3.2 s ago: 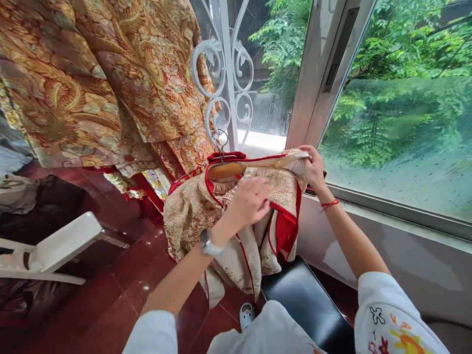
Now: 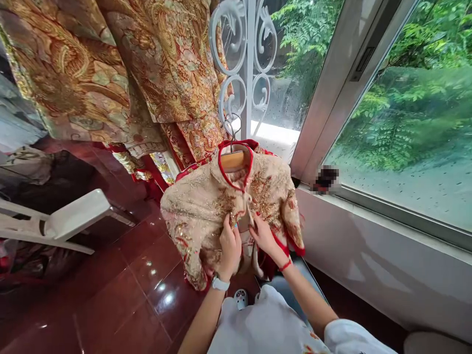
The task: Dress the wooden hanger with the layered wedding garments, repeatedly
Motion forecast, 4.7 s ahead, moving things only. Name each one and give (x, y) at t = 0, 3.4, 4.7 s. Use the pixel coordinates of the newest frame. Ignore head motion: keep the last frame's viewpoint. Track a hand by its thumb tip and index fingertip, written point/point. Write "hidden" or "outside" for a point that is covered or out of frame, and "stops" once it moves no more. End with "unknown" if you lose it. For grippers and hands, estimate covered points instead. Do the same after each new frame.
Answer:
right hand: (249, 229)/(245, 225) (258, 263)/(258, 260) (249, 269)/(251, 269)

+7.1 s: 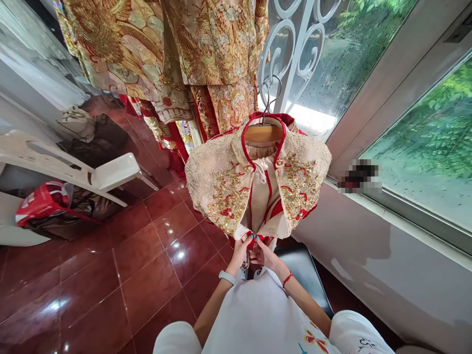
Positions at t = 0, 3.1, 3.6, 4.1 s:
left hand: (253, 236)/(251, 234) (223, 221)/(221, 223) unknown
right hand: (256, 238)/(254, 246) (290, 205)/(289, 212) unknown

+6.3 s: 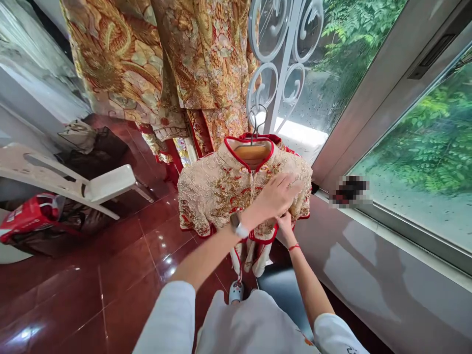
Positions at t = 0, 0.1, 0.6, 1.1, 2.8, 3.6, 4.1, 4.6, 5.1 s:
cream and gold embroidered jacket with red trim: (247, 192) (246, 190) (236, 197) (236, 196) (246, 196) (251, 196) (250, 195) (256, 191) (254, 193)
left hand: (286, 200)/(302, 191) (295, 182)/(317, 171) (299, 175)/(301, 170) (309, 176)/(305, 177) (290, 187)/(308, 178) (219, 229)/(221, 231) unknown

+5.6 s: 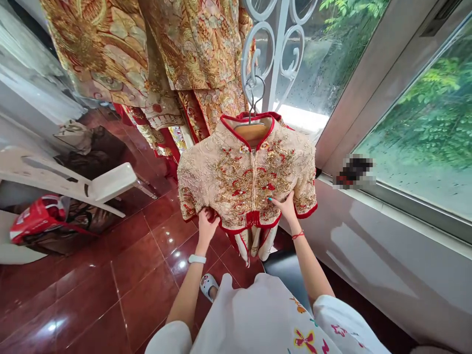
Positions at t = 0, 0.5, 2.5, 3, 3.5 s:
cream and gold embroidered jacket with red trim: (251, 179) (252, 177) (248, 190) stops
left hand: (217, 217)/(208, 208) (228, 211)/(224, 210) unknown
right hand: (270, 200)/(286, 188) (271, 185)/(279, 179) unknown

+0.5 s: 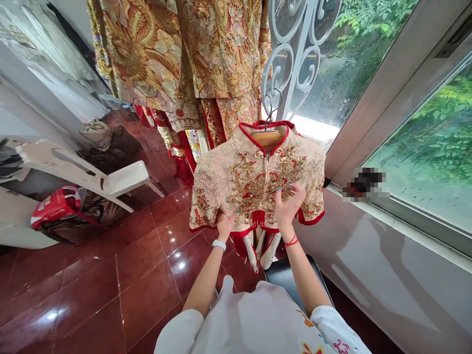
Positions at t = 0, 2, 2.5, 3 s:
cream and gold embroidered jacket with red trim: (260, 181) (256, 193) stops

